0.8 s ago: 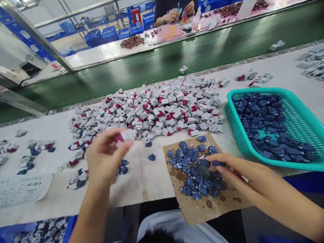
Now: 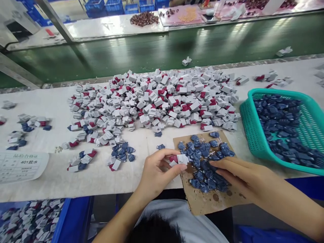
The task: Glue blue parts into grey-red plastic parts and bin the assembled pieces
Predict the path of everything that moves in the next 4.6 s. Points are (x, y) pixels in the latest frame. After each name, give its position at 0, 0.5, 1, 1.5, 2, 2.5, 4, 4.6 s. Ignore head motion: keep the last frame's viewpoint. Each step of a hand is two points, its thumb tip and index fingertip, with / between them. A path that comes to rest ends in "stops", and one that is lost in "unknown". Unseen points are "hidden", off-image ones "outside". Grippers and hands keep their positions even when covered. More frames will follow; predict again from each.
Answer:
grey-red plastic part: (179, 159) (182, 159) (194, 168) (179, 176) hidden hidden hidden hidden
blue plastic part: (215, 167) (223, 166) (211, 176) (192, 188) hidden hidden hidden hidden
grey-red plastic part: (187, 61) (187, 61) (187, 61) (187, 61) (187, 61) (142, 60) (187, 174) (183, 166)
left hand: (188, 164)/(181, 156) (193, 167)/(183, 156) (213, 180)/(192, 168) (185, 181)/(172, 177) unknown
right hand: (220, 170)/(209, 168) (223, 172)/(220, 168) (217, 177)/(215, 179) (203, 187)/(194, 184) unknown

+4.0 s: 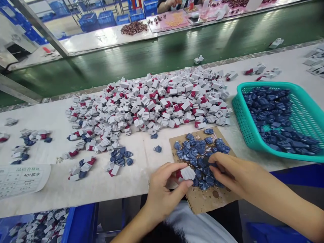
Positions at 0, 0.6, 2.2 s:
grey-red plastic part: (187, 173) (181, 166) (200, 174)
blue plastic part: (213, 165) (213, 165) (202, 190)
left hand: (194, 181)/(192, 169) (191, 174)/(182, 163) (202, 173)/(201, 165)
right hand: (213, 164)/(214, 170) (212, 164)/(215, 169) (230, 176)/(210, 159)

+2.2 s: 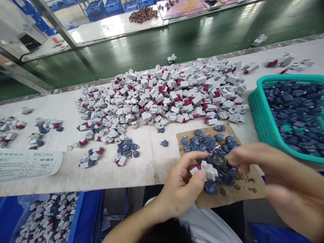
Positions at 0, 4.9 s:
grey-red plastic part: (172, 59) (122, 46)
left hand: (211, 169)/(209, 161) (131, 48)/(122, 50)
right hand: (244, 174)/(222, 155) (237, 163)/(231, 157)

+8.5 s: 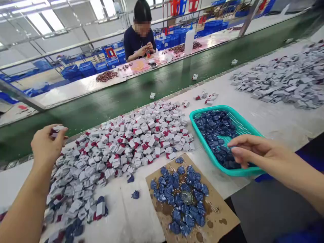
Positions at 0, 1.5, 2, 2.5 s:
grey-red plastic part: (58, 130) (164, 205) stops
blue plastic part: (234, 149) (184, 183) (188, 187) (190, 199)
left hand: (68, 127)/(67, 130) (155, 217)/(162, 193) stops
right hand: (228, 145)/(226, 148) (184, 181)/(188, 185) (192, 190)/(189, 190) (197, 206)/(191, 209)

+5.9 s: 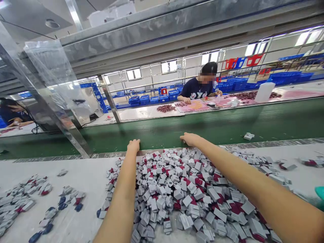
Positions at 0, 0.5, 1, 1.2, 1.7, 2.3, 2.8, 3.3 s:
grey-red plastic part: hidden (128, 166) outside outside outside outside outside outside
left hand: (143, 143)/(139, 141) (132, 151)/(132, 160) outside/(184, 217) outside outside outside outside outside
right hand: (177, 144)/(179, 141) (254, 188)/(230, 161) outside outside unknown

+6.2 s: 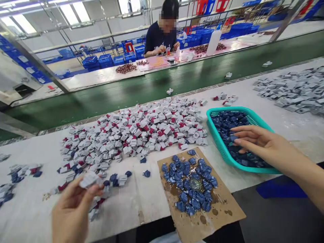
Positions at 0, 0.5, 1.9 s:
grey-red plastic part: (90, 180) (149, 185) (155, 195)
blue plastic part: (234, 138) (218, 166) (188, 186)
left hand: (101, 177)/(91, 173) (154, 190)/(148, 179) (164, 198)/(158, 193)
right hand: (232, 139)/(230, 134) (213, 168)/(210, 164) (189, 190)/(184, 185)

